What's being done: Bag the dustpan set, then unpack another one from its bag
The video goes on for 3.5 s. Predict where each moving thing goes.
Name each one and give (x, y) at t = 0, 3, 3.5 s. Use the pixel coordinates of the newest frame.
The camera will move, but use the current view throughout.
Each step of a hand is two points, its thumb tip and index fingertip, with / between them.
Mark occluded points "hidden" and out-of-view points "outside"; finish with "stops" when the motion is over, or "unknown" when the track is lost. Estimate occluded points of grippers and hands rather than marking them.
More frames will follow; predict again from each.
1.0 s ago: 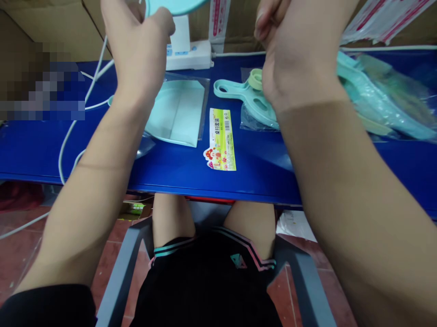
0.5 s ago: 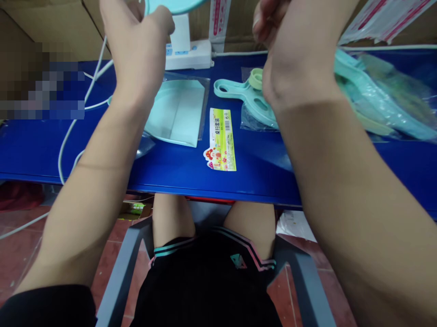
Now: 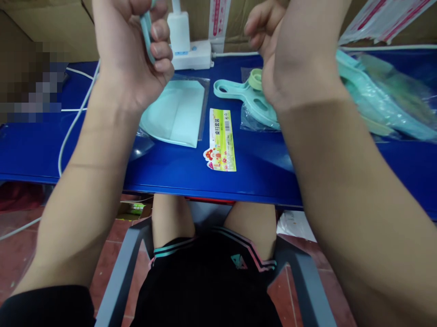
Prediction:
teal hand brush with blue bristles: (147, 29) (201, 42) (202, 42)
left hand: (141, 6)/(167, 6) (166, 53)/(174, 38) (168, 48)/(173, 43)
right hand: outside (233, 9)/outside (231, 19)/(235, 2)

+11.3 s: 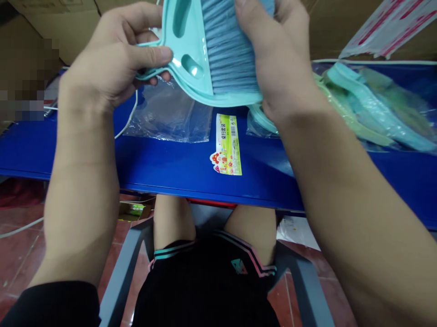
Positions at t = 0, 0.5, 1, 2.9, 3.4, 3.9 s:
teal hand brush with blue bristles: (203, 44) (204, 42) (179, 23) (184, 34) (189, 33) (206, 37)
teal dustpan: (212, 98) (209, 97) (191, 65) (199, 73) (203, 71) (215, 72)
left hand: (175, 62)/(187, 35) (173, 44)/(165, 11) (131, 1)/outside (137, 38)/(131, 36) (135, 42)/(118, 32) (136, 24)/(129, 26)

